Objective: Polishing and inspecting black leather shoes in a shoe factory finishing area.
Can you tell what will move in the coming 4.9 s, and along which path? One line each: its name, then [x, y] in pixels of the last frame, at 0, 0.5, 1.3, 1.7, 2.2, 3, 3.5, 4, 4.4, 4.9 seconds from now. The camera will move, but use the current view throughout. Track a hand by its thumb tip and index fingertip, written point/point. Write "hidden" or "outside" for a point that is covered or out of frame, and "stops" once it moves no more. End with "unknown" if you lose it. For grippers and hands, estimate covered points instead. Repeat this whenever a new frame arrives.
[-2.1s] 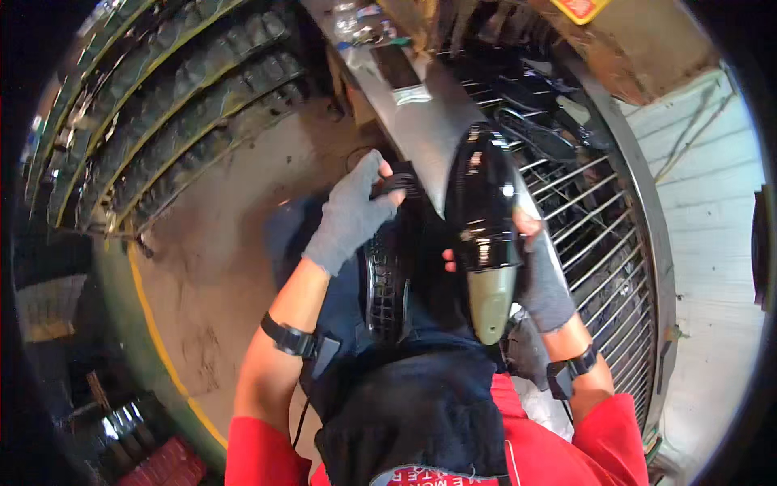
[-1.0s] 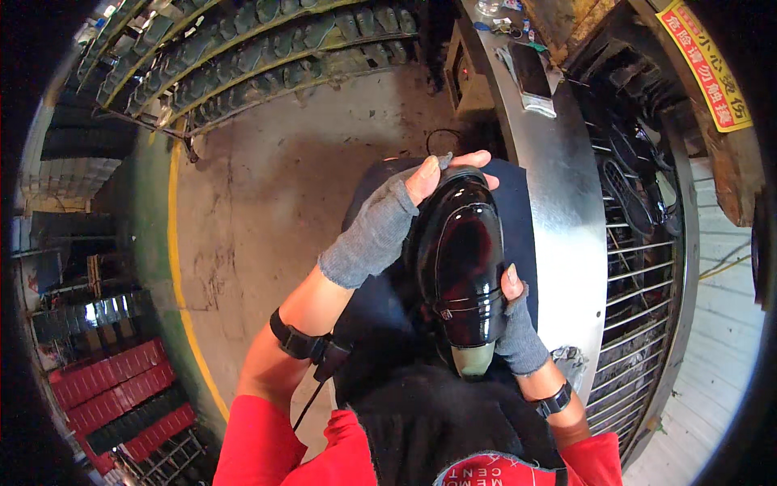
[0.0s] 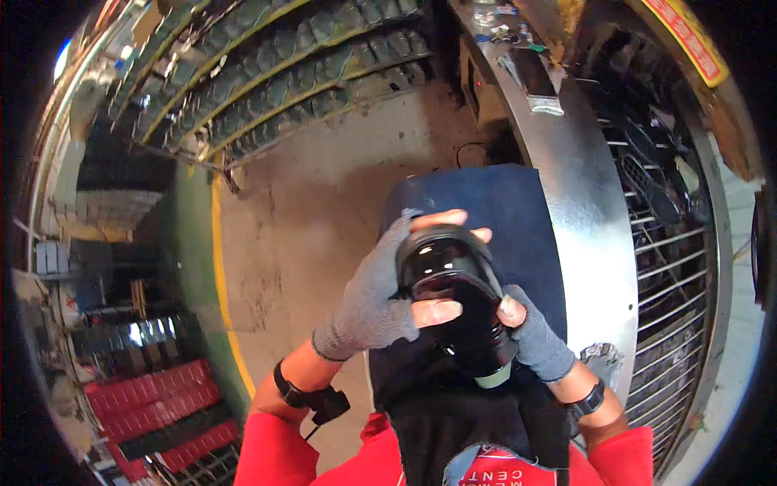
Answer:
glossy black loafer on green last: [459, 301] [504, 318] [534, 275] [520, 343] [517, 381] [504, 259] [459, 304] [452, 304] [469, 289] [487, 294]
black rubber sole: [419, 245] [493, 266] [497, 261] [483, 334] [483, 376] [496, 319] [501, 286] [495, 296] [514, 256] [435, 251]
left hand: [455, 315]/[450, 210] [407, 358]/[444, 245] [498, 268]/[505, 233] [483, 368]/[498, 293] [492, 311]/[497, 334] [457, 240]/[461, 221] [400, 232]/[470, 238] [396, 234]/[464, 243] [409, 264]/[467, 231] [454, 304]/[421, 237]
right hand: [498, 302]/[458, 305] [601, 286]/[582, 252] [506, 321]/[528, 245] [496, 389]/[516, 289] [494, 426]/[523, 329] [431, 466]/[444, 367] [501, 319]/[521, 310] [499, 343]/[504, 336] [472, 318]/[515, 206] [506, 302]/[504, 218]

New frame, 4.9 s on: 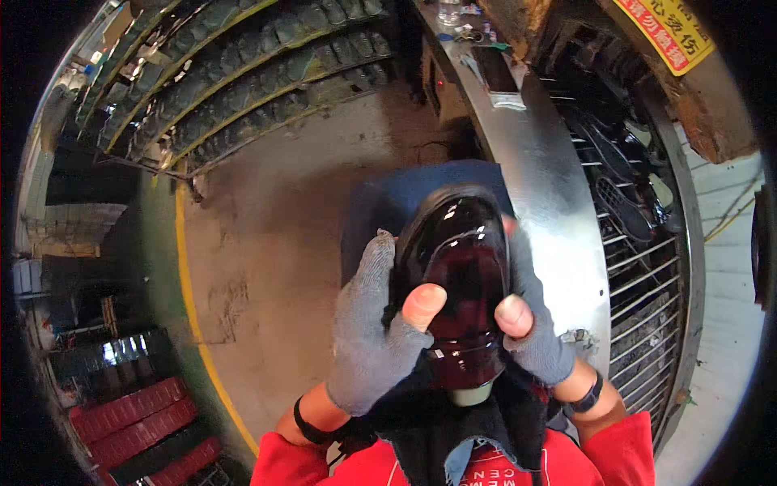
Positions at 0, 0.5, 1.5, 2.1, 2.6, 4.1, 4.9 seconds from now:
glossy black loafer on green last: [461, 289] [490, 290] [477, 287] [474, 287] [475, 280] hidden [641, 370]
black rubber sole: [407, 249] [439, 303] [445, 249] [441, 278] [437, 310] hidden hidden
glossy black loafer on green last: [664, 200] [664, 200] [664, 200] [664, 200] [664, 200] [664, 200] [652, 216]
black rubber sole: [624, 209] [624, 209] [624, 209] [624, 209] [624, 209] [623, 227] [458, 258]
left hand: [430, 300]/[391, 237] [477, 148]/[493, 172] [457, 261]/[435, 257] [473, 173]/[478, 179] [458, 206]/[447, 167] outside/[601, 447] [454, 264]/[455, 253]
right hand: [482, 295]/[473, 214] [535, 254]/[470, 262] [499, 295]/[484, 279] [487, 306]/[485, 281] [491, 268]/[478, 257] [615, 245]/[629, 207] [650, 218]/[663, 212]

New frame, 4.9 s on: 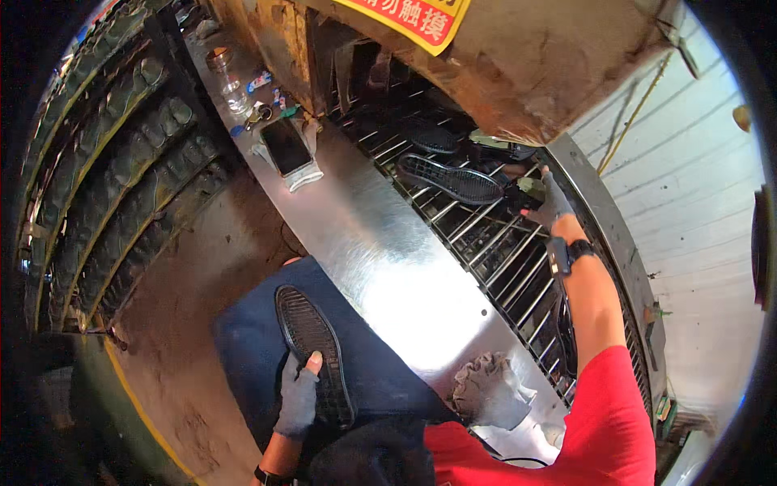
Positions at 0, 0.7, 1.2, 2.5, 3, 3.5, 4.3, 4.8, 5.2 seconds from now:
glossy black loafer on green last: [522, 192] [449, 306] [349, 366] [339, 375] [338, 403] [273, 439] [363, 366] [352, 379] [369, 445]
black rubber sole: [314, 352] [299, 403] [293, 395] [248, 428] [251, 422] [223, 427] [286, 408] [287, 410] [304, 472]
left hand: [317, 356]/[317, 342] [315, 340]/[304, 298] [273, 326]/[268, 295] [219, 362]/[271, 312] [310, 441]/[269, 361] outside/[178, 415] [296, 390]/[300, 351] [303, 413]/[302, 361] [310, 477]/[322, 423]
right hand: [518, 197]/[534, 179] [471, 356]/[438, 320] [361, 367]/[330, 374] [354, 360]/[327, 359] [350, 380]/[324, 384] [344, 428]/[324, 403] [351, 418]/[335, 355] [338, 428]/[324, 364] [374, 484]/[341, 410]

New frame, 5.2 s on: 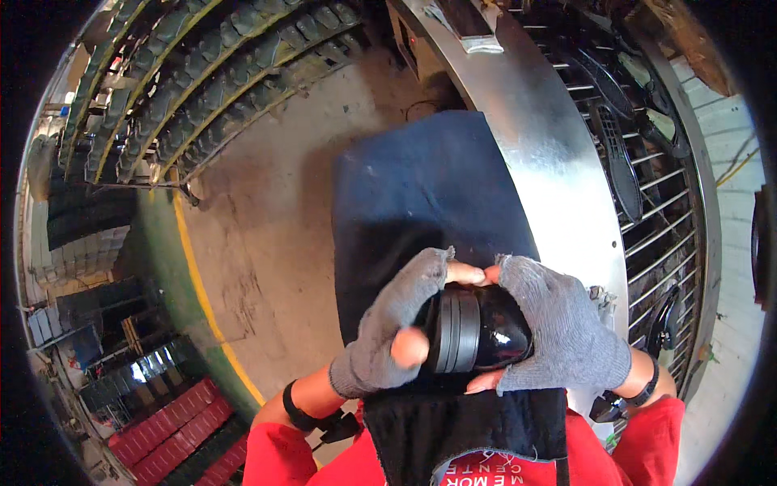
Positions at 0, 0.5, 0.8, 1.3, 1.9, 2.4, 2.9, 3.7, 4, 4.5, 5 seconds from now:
glossy black loafer on green last: [501, 328] [499, 349] [501, 356] [492, 266] [402, 283] [421, 268] [433, 273] [468, 263] [465, 264] [431, 160] [396, 161]
black rubber sole: [454, 330] [454, 347] [454, 351] [445, 276] [467, 246] [472, 245] [471, 212] [435, 287] [433, 321] [408, 159] [457, 139]
left hand: [449, 342]/[471, 278] [439, 259]/[456, 297] [438, 263]/[457, 296] [384, 193]/[439, 216] [340, 206]/[416, 199] [335, 214]/[418, 204] [378, 261]/[419, 211] [418, 113]/[450, 160] [440, 195]/[398, 141] [411, 206]/[409, 180] [396, 200]/[448, 156]
right hand: [485, 382]/[491, 272] [469, 396]/[485, 303] [462, 399]/[482, 310] [545, 199]/[473, 217] [472, 345]/[477, 321] [469, 305]/[480, 259] [447, 283]/[453, 175] [485, 227]/[451, 239] [476, 269]/[465, 251] [454, 173]/[434, 166] [511, 205]/[466, 157]

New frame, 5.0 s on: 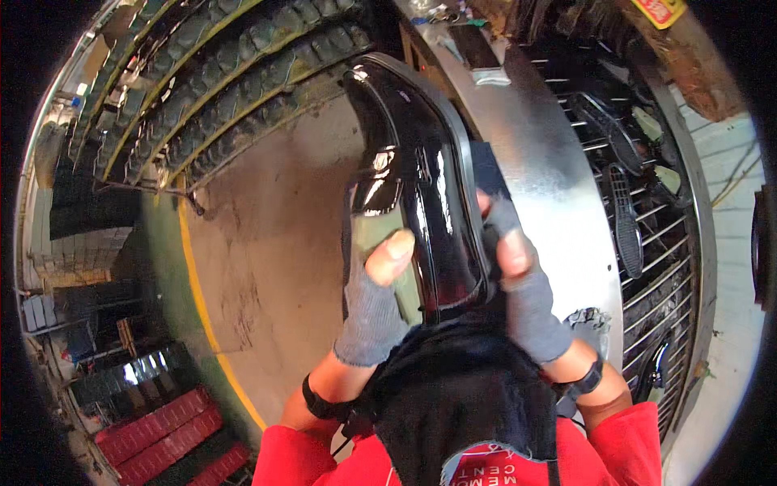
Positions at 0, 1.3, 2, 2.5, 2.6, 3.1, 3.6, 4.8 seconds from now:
glossy black loafer on green last: [413, 194] [491, 208] [496, 193] [658, 318] [655, 322] [654, 366] stops
black rubber sole: [467, 176] [443, 235] [446, 205] hidden hidden hidden hidden hidden
glossy black loafer on green last: [667, 185] [667, 185] [667, 185] [667, 185] [667, 185] [667, 185] [667, 185] [658, 265]
black rubber sole: [625, 222] [625, 222] [625, 222] [625, 222] [625, 222] [595, 199] [552, 139] [465, 240]
left hand: [414, 231]/[458, 190] [457, 279]/[436, 204] [472, 291]/[430, 205] [414, 241]/[429, 236] [418, 236]/[432, 233] [452, 222]/[465, 229] [479, 215]/[487, 221] [427, 217]/[424, 199]
right hand: [513, 238]/[474, 190] [530, 182]/[482, 175] [537, 179]/[492, 175] [656, 330]/[672, 311] [651, 320]/[672, 295] [592, 249]/[591, 216] [549, 193]/[574, 158] [665, 274]/[652, 264]

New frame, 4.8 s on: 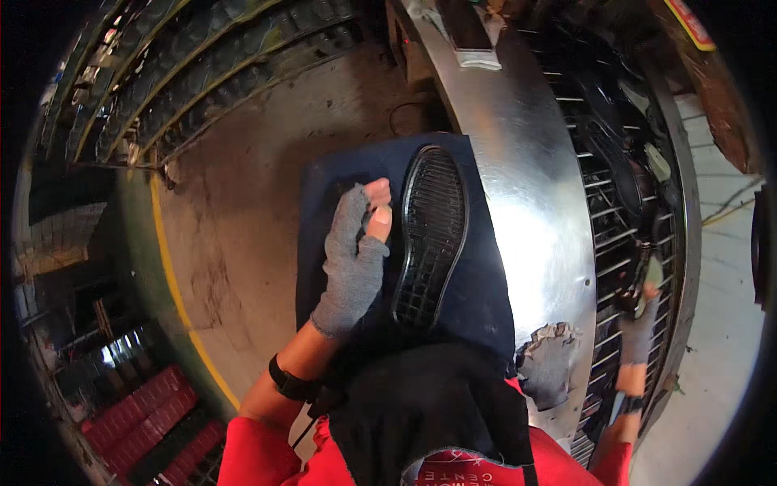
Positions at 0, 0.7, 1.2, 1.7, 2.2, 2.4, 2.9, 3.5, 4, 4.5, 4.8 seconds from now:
glossy black loafer on green last: [643, 270] [470, 277] [474, 262] [428, 288] [431, 308] [420, 314] [329, 355] [486, 280] [471, 282] [454, 352] [446, 372]
black rubber sole: [430, 237] [411, 236] [389, 229] [367, 274] [385, 258] [376, 266] [324, 255] [433, 266] [430, 256] [410, 332] [407, 363]
left hand: [386, 211]/[386, 188] [407, 164]/[417, 141] [347, 140]/[398, 118] [337, 172]/[429, 148] [414, 333]/[425, 195] [416, 337]/[407, 214] [301, 422]/[237, 248] [438, 246]/[434, 191] [421, 269]/[436, 226] [404, 377]/[419, 284] [400, 303]/[418, 328]
right hand: [651, 282]/[637, 268] [511, 278]/[457, 272] [528, 244]/[456, 249] [484, 259]/[434, 249] [484, 273]/[433, 264] [468, 281]/[420, 278] [457, 328]/[419, 306] [472, 322]/[475, 235] [444, 324]/[466, 238] [427, 395]/[446, 291] [429, 424]/[451, 317]

